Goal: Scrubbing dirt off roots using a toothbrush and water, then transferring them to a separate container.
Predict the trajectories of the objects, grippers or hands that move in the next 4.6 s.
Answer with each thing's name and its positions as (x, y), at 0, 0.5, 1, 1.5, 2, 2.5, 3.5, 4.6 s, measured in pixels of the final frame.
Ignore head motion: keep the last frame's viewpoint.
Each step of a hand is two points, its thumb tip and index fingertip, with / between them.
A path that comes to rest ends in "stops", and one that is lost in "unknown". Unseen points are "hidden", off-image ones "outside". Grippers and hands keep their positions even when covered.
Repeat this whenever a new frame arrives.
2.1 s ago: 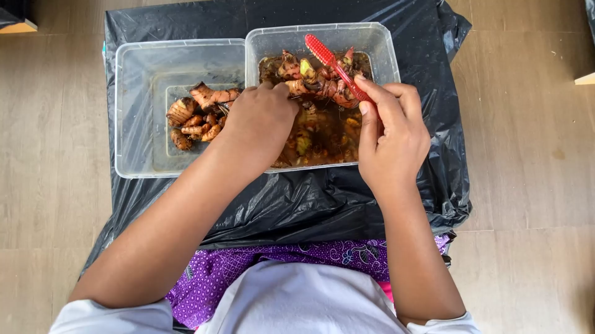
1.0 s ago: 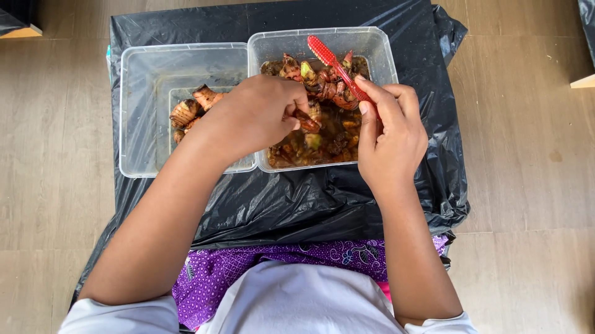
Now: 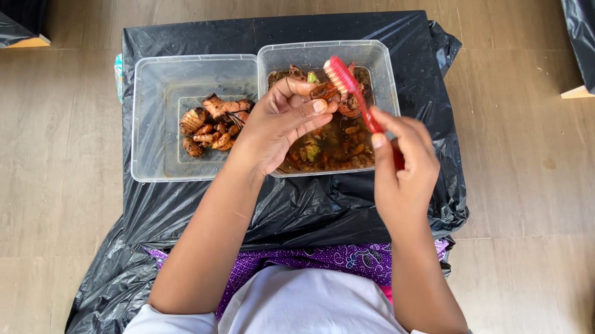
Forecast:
red toothbrush: (362, 104) (353, 131) (361, 127) (355, 139) (355, 136) (355, 135) (373, 122) (371, 124)
small orange-brown root: (324, 93) (322, 106) (327, 114) (323, 121) (324, 119) (322, 117) (328, 114) (325, 109)
left hand: (321, 105)/(311, 89) (322, 116)/(323, 63) (318, 126)/(327, 78) (323, 128)/(329, 82) (326, 129)/(327, 77) (321, 123)/(327, 79) (329, 141)/(332, 91) (323, 126)/(329, 93)
right hand: (382, 133)/(374, 110) (370, 156)/(367, 132) (378, 155)/(376, 133) (371, 162)/(367, 141) (373, 158)/(369, 138) (373, 157)/(369, 136) (394, 142)/(391, 124) (389, 147)/(388, 126)

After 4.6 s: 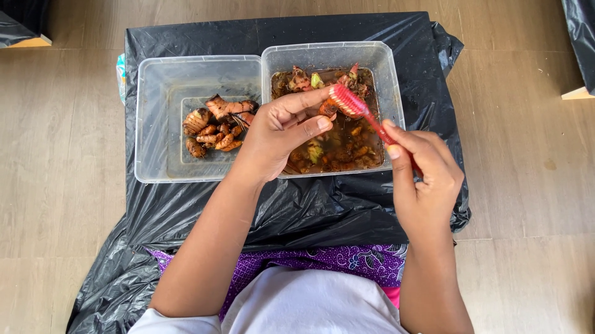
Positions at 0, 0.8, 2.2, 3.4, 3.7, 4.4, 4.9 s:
red toothbrush: (374, 123) (376, 116) (373, 114) (381, 117) (375, 146) (381, 133) (376, 120)
small orange-brown root: (327, 109) (331, 110) (331, 121) (329, 114) (328, 117) (325, 122) (334, 102)
left hand: (325, 125)/(331, 92) (337, 139)/(337, 92) (341, 147)/(341, 105) (333, 127)/(341, 102) (319, 143)/(323, 141) (333, 129)/(342, 119) (320, 118)/(330, 90)
right hand: (392, 147)/(390, 125) (394, 137)/(393, 118) (391, 136)/(390, 117) (401, 139)/(396, 117) (398, 153)/(388, 145) (405, 147)/(397, 132) (397, 147)/(395, 125)

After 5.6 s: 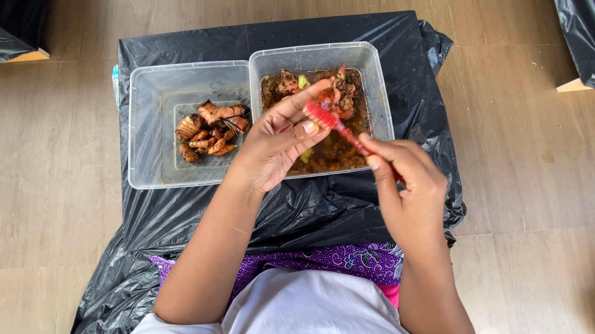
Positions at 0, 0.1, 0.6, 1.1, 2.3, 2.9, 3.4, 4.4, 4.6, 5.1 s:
red toothbrush: (352, 139) (353, 136) (352, 132) (345, 138) (368, 127) (357, 133) (356, 123) (344, 136) (357, 119) (356, 121)
small orange-brown root: (324, 100) (323, 100) (312, 120) (317, 108) (315, 115) (322, 121) (327, 124) (315, 105) (315, 120) (314, 113)
left hand: (313, 127)/(321, 84) (315, 131)/(323, 84) (318, 137)/(324, 95) (311, 129)/(315, 89) (314, 130)/(312, 91) (315, 122)/(321, 92) (317, 125)/(321, 98) (307, 119)/(319, 85) (303, 124)/(322, 96) (297, 117)/(313, 93)
right hand: (373, 158)/(368, 137) (374, 157)/(368, 136) (376, 152)/(371, 132) (371, 155)/(362, 135) (383, 146)/(384, 127) (374, 151)/(370, 132) (374, 140)/(367, 125) (363, 149)/(354, 136) (376, 139)/(370, 121) (377, 140)/(369, 124)

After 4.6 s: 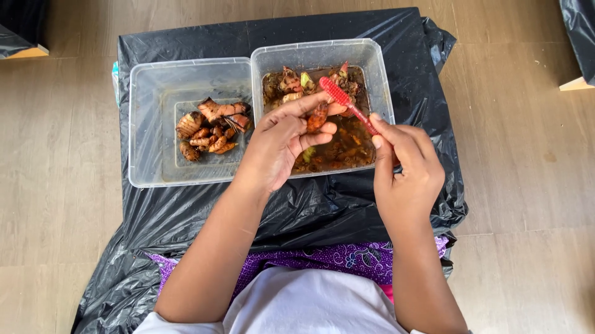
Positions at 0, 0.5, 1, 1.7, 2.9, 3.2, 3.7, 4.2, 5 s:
red toothbrush: (360, 116) (359, 118) (342, 137) (350, 124) (345, 127) (344, 123) (351, 115) (358, 113) (346, 123)
small orange-brown root: (317, 117) (316, 110) (314, 105) (313, 115) (307, 117) (312, 113) (314, 110) (312, 106) (309, 105)
left hand: (306, 121)/(325, 93) (299, 114)/(316, 90) (297, 110)/(316, 89) (300, 109)/(322, 97) (294, 95)/(318, 98) (300, 100)/(320, 102) (300, 99)/(321, 95) (295, 97)/(317, 92) (293, 99)/(314, 84)
right hand: (379, 136)/(373, 119) (380, 137)/(373, 121) (364, 147)/(356, 136) (371, 137)/(363, 122) (366, 141)/(357, 127) (364, 139)/(354, 123) (372, 133)/(364, 118) (377, 134)/(369, 118) (368, 138)/(358, 123)

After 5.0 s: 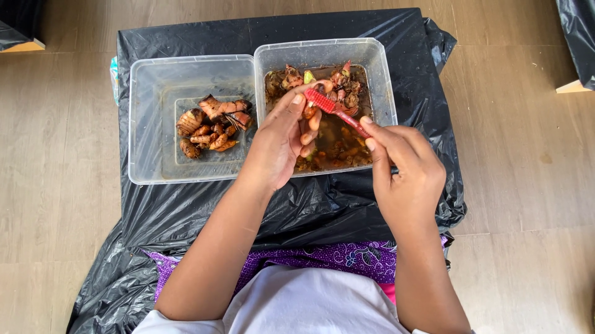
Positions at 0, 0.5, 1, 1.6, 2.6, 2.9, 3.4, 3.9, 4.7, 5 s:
red toothbrush: (351, 122) (355, 121) (362, 114) (364, 110) (358, 123) (358, 117) (361, 119) (360, 120) (358, 130) (363, 124)
small orange-brown root: (313, 103) (314, 112) (316, 110) (317, 108) (312, 98) (331, 113) (336, 113) (332, 109) (299, 92) (313, 97)
left hand: (299, 96)/(319, 81) (301, 101)/(321, 88) (303, 102)/(321, 90) (303, 102)/(321, 90) (303, 100)/(312, 75) (321, 109)/(329, 83) (327, 115)/(329, 94) (325, 112)/(324, 92) (300, 94)/(294, 91) (310, 104)/(303, 90)
right hand: (373, 136)/(363, 121) (377, 135)/(369, 120) (383, 130)/(375, 115) (385, 130)/(378, 114) (377, 140)/(368, 123) (378, 137)/(370, 120) (380, 140)/(371, 122) (379, 139)/(371, 122) (374, 147)/(367, 130) (378, 143)/(371, 126)

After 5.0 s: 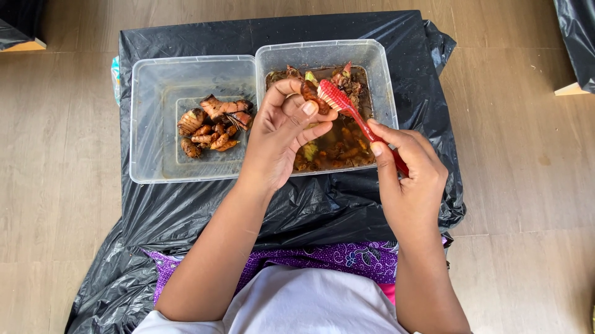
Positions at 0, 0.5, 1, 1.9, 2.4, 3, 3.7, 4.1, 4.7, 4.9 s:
small orange-brown root: (313, 97) (309, 97) (304, 98) (298, 95) (307, 91) (305, 96) (332, 116) (314, 94) (322, 110) (326, 116)
left hand: (310, 104)/(303, 90) (314, 108)/(311, 86) (315, 111)/(309, 92) (308, 104)/(303, 87) (312, 103)/(306, 71) (315, 110)/(301, 87) (324, 119)/(329, 88) (313, 105)/(312, 71) (313, 107)/(321, 80) (319, 116)/(328, 86)

